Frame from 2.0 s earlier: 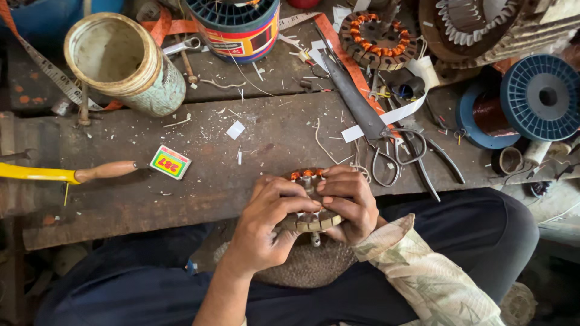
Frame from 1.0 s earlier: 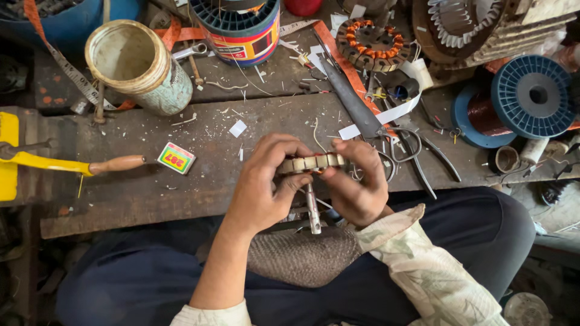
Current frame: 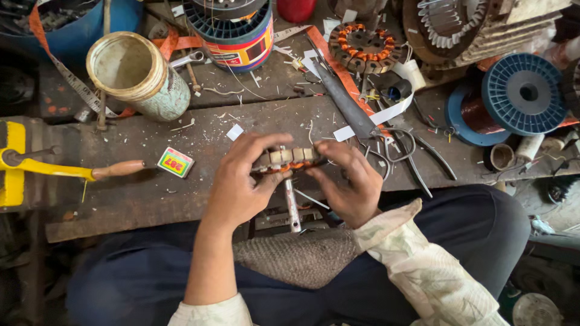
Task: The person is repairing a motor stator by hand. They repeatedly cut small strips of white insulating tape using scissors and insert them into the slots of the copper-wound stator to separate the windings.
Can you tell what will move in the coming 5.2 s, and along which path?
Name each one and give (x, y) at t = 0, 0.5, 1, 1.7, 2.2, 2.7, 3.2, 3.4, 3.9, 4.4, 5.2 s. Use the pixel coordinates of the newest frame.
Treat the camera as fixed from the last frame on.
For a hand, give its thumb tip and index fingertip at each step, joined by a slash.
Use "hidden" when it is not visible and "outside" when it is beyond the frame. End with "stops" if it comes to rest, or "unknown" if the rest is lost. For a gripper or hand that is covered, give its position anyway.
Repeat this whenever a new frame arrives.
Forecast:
copper-wound stator with shaft: (286, 160) (299, 154) (308, 152) (306, 140) (309, 141) (268, 159) (276, 157) stops
large metal scissors: (362, 125) (362, 125) (362, 125) (362, 125) (362, 125) (362, 125) (362, 125) (362, 125) (366, 129) (404, 213) (376, 214)
long white insulating tape strip: (397, 109) (397, 109) (397, 109) (397, 109) (397, 109) (397, 109) (397, 109) (397, 109) (397, 109) (388, 111) (394, 128)
left hand: (288, 174)/(286, 140) (302, 168)/(307, 133) (308, 166)/(313, 139) (302, 152)/(295, 128) (292, 156)/(299, 144) (254, 144)/(244, 134) (249, 143)/(241, 120) (264, 179)/(253, 175) (342, 137)/(340, 122) (342, 136)/(346, 126) (339, 148)/(336, 140)
right hand: (310, 170)/(325, 149) (313, 163)/(320, 153) (322, 164)/(328, 154) (333, 161)/(322, 148) (334, 165)/(322, 148) (301, 178)/(304, 142) (389, 149)/(392, 134) (385, 157)/(394, 129) (374, 164)/(383, 121) (428, 250)/(379, 210) (369, 247)/(362, 206)

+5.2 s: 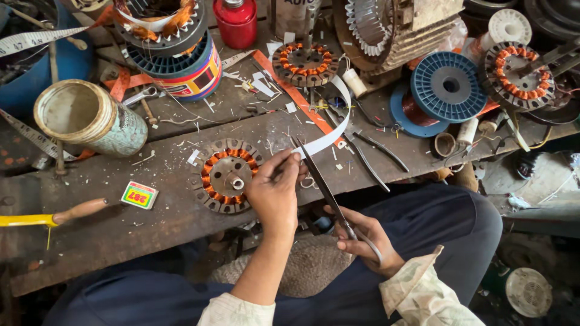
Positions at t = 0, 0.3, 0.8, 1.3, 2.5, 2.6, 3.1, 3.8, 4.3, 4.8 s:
large metal scissors: (339, 214) (338, 214) (337, 214) (335, 211) (333, 212) (335, 211) (316, 161) (302, 153) stops
long white insulating tape strip: (339, 131) (340, 130) (338, 132) (329, 117) stops
small white tape piece: hidden hidden hidden (294, 162) (297, 170) (295, 171) (288, 257) (267, 215) (274, 253) (262, 221)
left hand: (293, 158)/(290, 151) (296, 162)/(291, 155) (296, 164)/(292, 156) (290, 166)/(290, 157) (296, 174)/(292, 166) (295, 177)/(289, 167) (283, 260)/(282, 251) (265, 224)/(262, 217) (272, 255)/(273, 248) (257, 222)/(254, 221)
right hand: (339, 247)/(329, 209) (338, 249)/(328, 210) (337, 246)/(328, 212) (340, 249)/(327, 212) (338, 249)/(326, 216) (337, 245)/(328, 211) (340, 186)/(334, 162) (275, 223)/(271, 206) (280, 269)/(275, 261) (272, 228)/(271, 216)

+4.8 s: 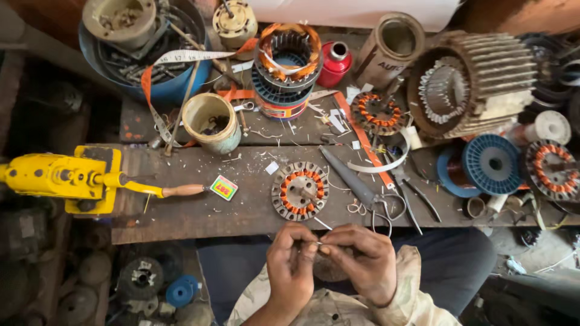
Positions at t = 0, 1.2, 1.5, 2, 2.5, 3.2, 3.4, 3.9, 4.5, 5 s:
copper-wound stator with shaft: (301, 190) (301, 190) (301, 190) (291, 198) (293, 210) (297, 207) (299, 204) (300, 200) (306, 204) (307, 204)
small white tape piece: (320, 244) (323, 270) (321, 254) (339, 205) hidden hidden hidden hidden (313, 207) (317, 209)
left hand: (315, 243)/(312, 242) (317, 267)/(315, 261) (314, 251)/(311, 251) (287, 192)/(269, 169) (291, 214)/(280, 197) (299, 217)/(299, 195) (299, 213)/(299, 192) (301, 210)/(302, 188) (306, 214)/(309, 193) (305, 216)/(310, 194)
right hand: (328, 251)/(329, 241) (330, 281)/(333, 267) (328, 258)/(330, 251) (341, 209)/(343, 196) (316, 217)/(311, 203) (320, 224)/(313, 208) (319, 221)/(311, 205) (325, 214)/(317, 200) (320, 223)/(318, 208) (322, 220)/(323, 210)

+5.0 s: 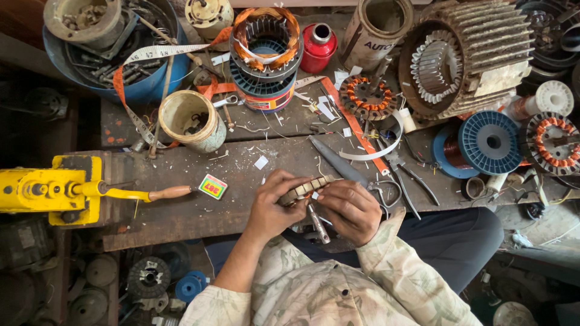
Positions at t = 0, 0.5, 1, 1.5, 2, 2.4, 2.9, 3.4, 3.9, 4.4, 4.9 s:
copper-wound stator with shaft: (304, 190) (308, 190) (309, 189) (304, 189) (296, 191) (298, 191) (303, 195) (310, 214) (310, 214) (308, 215) (303, 210)
small white tape piece: (315, 196) (312, 195) (311, 194) (310, 192) (299, 195) (300, 195) (304, 199) hidden hidden hidden hidden
left hand: (303, 202)/(309, 178) (305, 201)/(311, 176) (306, 200)/(313, 175) (302, 200)/(307, 176) (303, 203)/(294, 181) (304, 201)/(296, 184) (303, 204)/(300, 186) (315, 231)/(310, 193) (315, 233)/(313, 209) (311, 231)/(307, 211) (307, 222)/(304, 201)
right hand: (321, 207)/(322, 197) (318, 207)/(318, 197) (317, 204)/(317, 193) (320, 203)/(321, 190) (305, 200)/(308, 176) (307, 198)/(310, 177) (309, 202)/(312, 184) (318, 227)/(321, 205) (318, 229)/(322, 207) (310, 228)/(313, 205) (314, 213)/(316, 195)

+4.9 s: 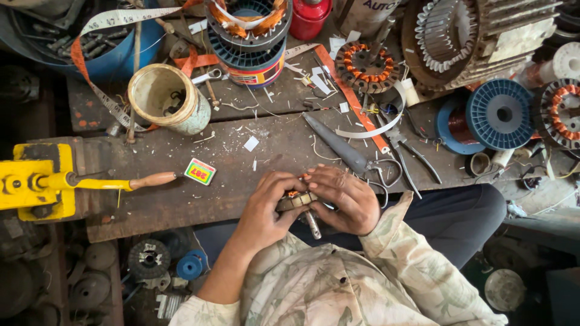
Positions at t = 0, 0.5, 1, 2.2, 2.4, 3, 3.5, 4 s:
copper-wound stator with shaft: (299, 198) (303, 196) (305, 196) (303, 194) (302, 185) (298, 187) (292, 195) (303, 199)
left hand: (304, 210)/(300, 188) (306, 209)/(304, 188) (306, 209)/(305, 187) (305, 205)/(306, 183) (302, 197)/(303, 176) (299, 196)/(297, 175) (288, 209)/(290, 179) (293, 216)/(303, 189)
right hand: (312, 200)/(313, 183) (313, 203)/(319, 187) (314, 203)/(320, 190) (311, 204)/(321, 187) (313, 196)/(324, 180) (312, 204)/(308, 191) (316, 199)/(323, 186) (328, 200)/(332, 194)

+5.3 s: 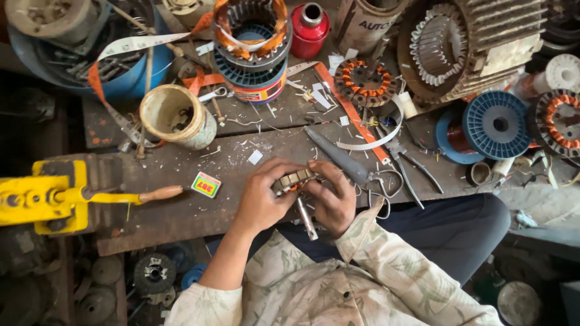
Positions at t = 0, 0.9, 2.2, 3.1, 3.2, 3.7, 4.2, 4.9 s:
copper-wound stator with shaft: (294, 181) (294, 182) (290, 198) (325, 215) stops
large metal scissors: (356, 172) (356, 172) (344, 164) (376, 214) (385, 211) (366, 219) (358, 221) (362, 213)
long white insulating tape strip: (382, 140) (382, 140) (382, 140) (389, 118) (317, 93) (275, 60) (299, 79) (337, 122)
left hand: (297, 188)/(303, 167) (284, 186)/(281, 179) (277, 178)/(261, 147) (361, 176)/(350, 176) (360, 182)/(335, 181) (317, 161)/(305, 136) (315, 161)/(297, 126) (308, 154)/(289, 160)
right hand: (313, 190)/(306, 183) (310, 192)/(301, 181) (340, 188)/(344, 169) (387, 235)/(390, 200) (410, 245)/(396, 208) (404, 263)/(348, 212) (372, 259)/(342, 214) (377, 245)/(347, 210)

